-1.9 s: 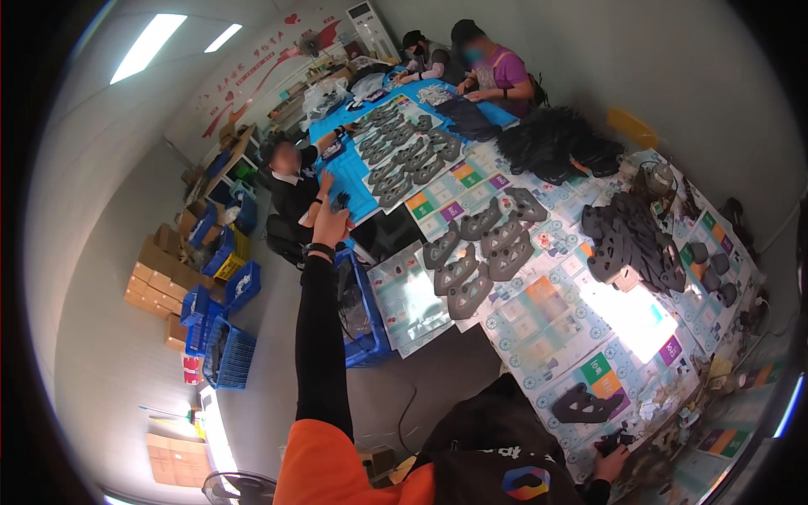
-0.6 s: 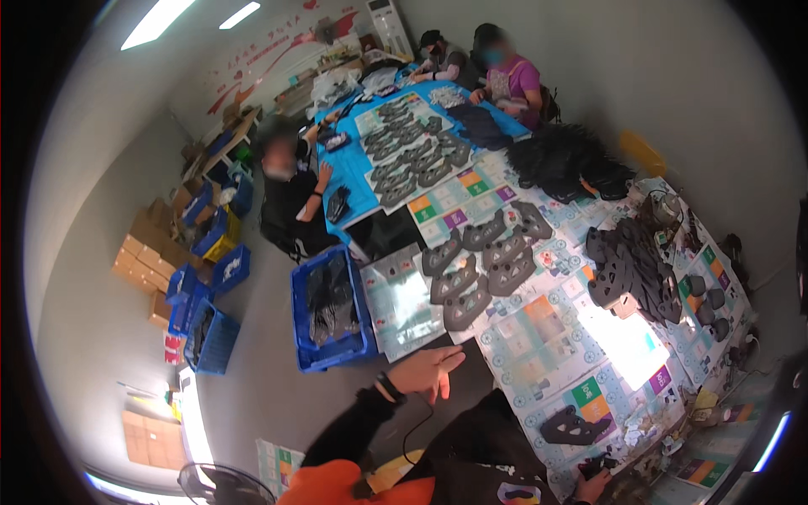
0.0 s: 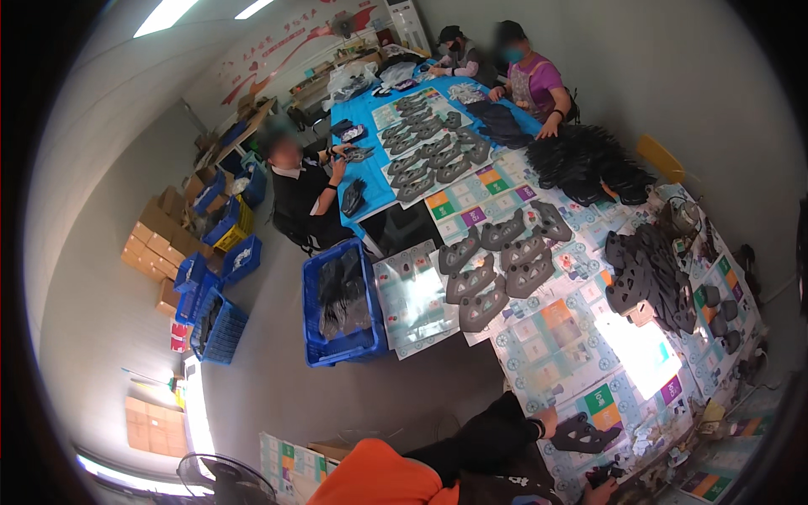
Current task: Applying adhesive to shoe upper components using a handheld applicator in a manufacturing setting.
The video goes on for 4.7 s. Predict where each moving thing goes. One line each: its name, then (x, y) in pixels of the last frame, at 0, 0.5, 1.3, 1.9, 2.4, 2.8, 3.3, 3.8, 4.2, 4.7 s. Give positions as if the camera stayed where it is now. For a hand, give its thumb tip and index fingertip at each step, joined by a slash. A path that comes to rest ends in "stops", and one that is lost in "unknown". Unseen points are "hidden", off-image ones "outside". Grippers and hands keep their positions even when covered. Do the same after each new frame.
handheld adhesive spray gun: (602, 475) (603, 477) (603, 477) (603, 475) (602, 474) (603, 478) (603, 479) (601, 474) (613, 463) (586, 460)
gray cut-out shoe upper piece: (583, 436) (584, 438) (584, 438) (584, 438) (586, 435) (589, 442) (593, 441) (587, 430) (573, 418) (581, 443)
left hand: (554, 430)/(550, 412) (356, 223)/(418, 204) (522, 364)/(528, 317) (537, 438)/(534, 430) (565, 429)/(556, 434) (562, 447)/(556, 448) (567, 441)/(566, 442) (557, 431)/(559, 436) (544, 418)/(547, 427) (558, 439)/(549, 444)
right hand: (587, 483)/(613, 478) (589, 485)/(612, 479) (589, 488)/(612, 482) (587, 486)/(610, 482) (588, 484)/(610, 481) (587, 487)/(613, 483) (591, 486)/(611, 484) (587, 484)/(611, 480) (600, 469)/(611, 458) (578, 474)/(580, 464)

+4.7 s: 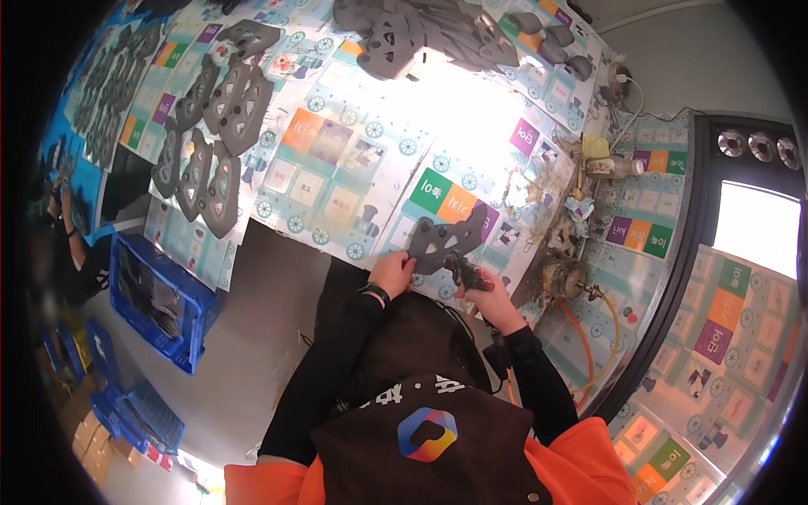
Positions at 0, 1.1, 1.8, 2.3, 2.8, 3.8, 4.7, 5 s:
handheld adhesive spray gun: (465, 270) (448, 270) (462, 265) (476, 258) (490, 251) (483, 253) (466, 260) (462, 258)
right hand: (469, 292)/(462, 278) (449, 288)/(446, 276) (464, 281)/(462, 277) (477, 275)/(475, 273) (489, 269)/(486, 265) (483, 272)/(481, 266) (468, 278)/(466, 273) (465, 273)/(462, 270)

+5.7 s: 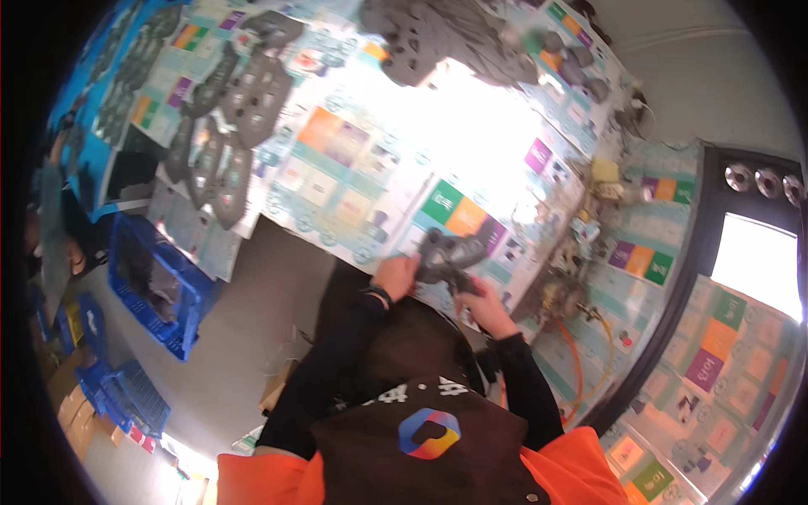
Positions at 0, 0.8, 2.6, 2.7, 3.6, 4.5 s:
handheld adhesive spray gun: (461, 283) hidden hidden hidden (473, 338) (473, 338)
gray cut-out shoe upper piece: (448, 254) (359, 215) (226, 226) (271, 197) (322, 185) (344, 64)
left hand: (420, 265)/(416, 276) (333, 266)/(335, 274) (194, 327)/(204, 324) (168, 310)/(158, 301) (129, 459)/(108, 437) (206, 348)/(219, 350)
right hand: (463, 298)/(460, 291) (488, 258)/(497, 249) (249, 278)/(257, 280) (291, 246)/(297, 233) (337, 222)/(345, 213) (368, 67)/(372, 63)

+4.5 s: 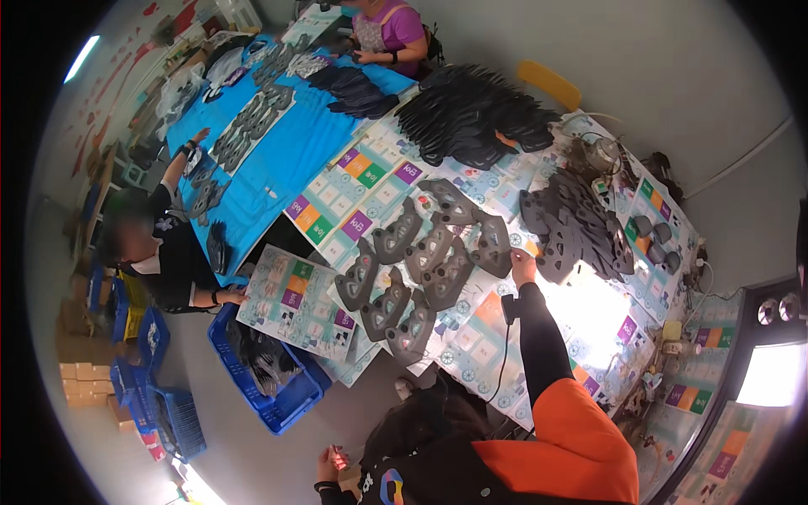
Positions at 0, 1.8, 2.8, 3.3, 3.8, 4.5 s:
gray cut-out shoe upper piece: (491, 244) hidden hidden hidden (332, 171) (323, 135)
printed board with shoe pieces: (419, 269) (419, 269) (419, 269) (340, 200) (283, 222) (278, 174)
left hand: (330, 445)/(340, 448) (269, 472)/(276, 454) (192, 429)/(156, 402) (155, 379)/(112, 378) (188, 350)/(224, 346) (175, 362)/(199, 314)
right hand: (510, 251)/(512, 246) (459, 307)/(457, 298) (402, 312)/(399, 302) (399, 275)/(397, 266) (338, 234)/(337, 226) (306, 205)/(312, 198)

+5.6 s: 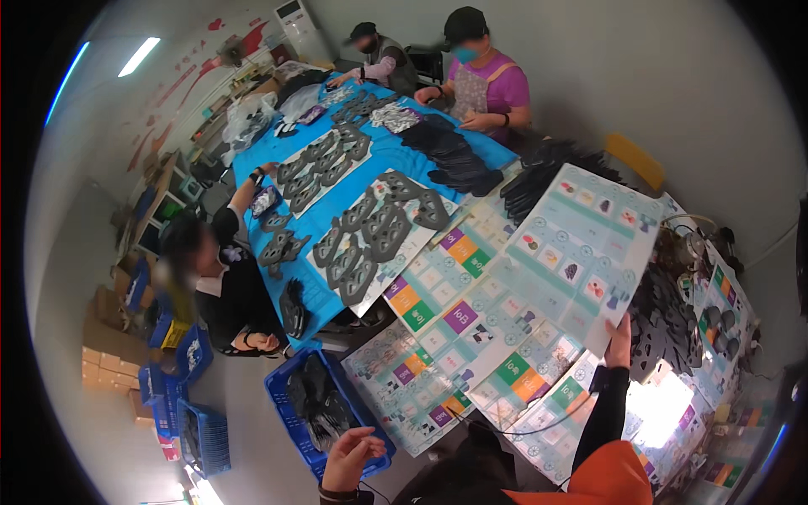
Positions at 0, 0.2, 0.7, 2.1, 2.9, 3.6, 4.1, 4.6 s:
printed laminated board: (577, 256) (580, 289) (521, 372) (507, 366) (526, 388) (529, 358) stops
left hand: (361, 446)/(366, 432) (366, 446)/(373, 436) (333, 493)/(340, 481) outside/(316, 502) outside outside (414, 502)/(416, 499) outside
right hand: (607, 324)/(615, 306) (578, 380)/(592, 355) (509, 431)/(524, 413) (519, 407)/(529, 399) (540, 427)/(553, 415) (529, 407)/(539, 400) (571, 392)/(591, 379) (616, 496)/(630, 475)

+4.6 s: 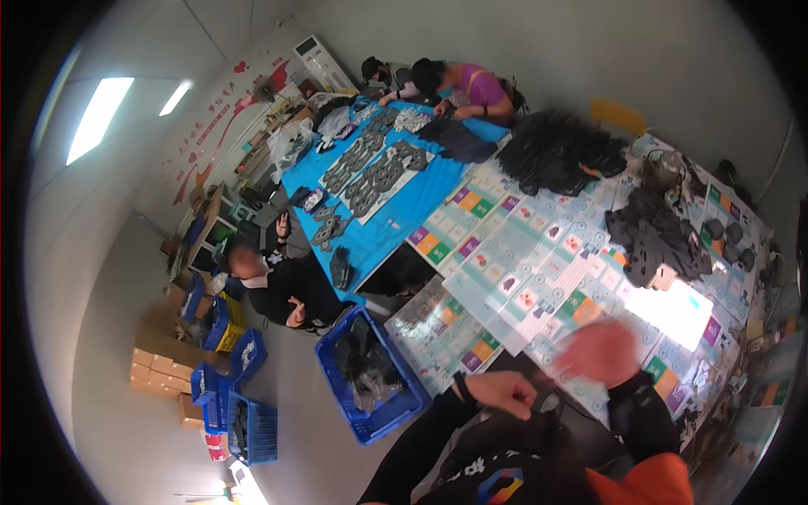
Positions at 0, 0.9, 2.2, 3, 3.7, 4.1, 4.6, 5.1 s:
handheld adhesive spray gun: (679, 424) (679, 424) (679, 424) (679, 424) (685, 428) (698, 423) (692, 415) (681, 398)
gray cut-out shoe upper piece: hidden hidden (638, 274) (631, 348) (607, 415) (662, 395) (654, 395) (653, 391)
left hand: (532, 410)/(530, 407) (476, 385)/(472, 394) (413, 411)/(397, 396) (530, 396)/(536, 383) (587, 416)/(587, 417) (646, 396)/(647, 394) (635, 395)/(627, 401) (632, 392)/(622, 402)
right hand: (617, 351)/(625, 325) (477, 319)/(465, 256) (641, 274)/(664, 270) (619, 373)/(619, 361) (665, 449)/(686, 435) (681, 443)/(693, 430) (675, 441)/(676, 431) (664, 424)/(663, 417)

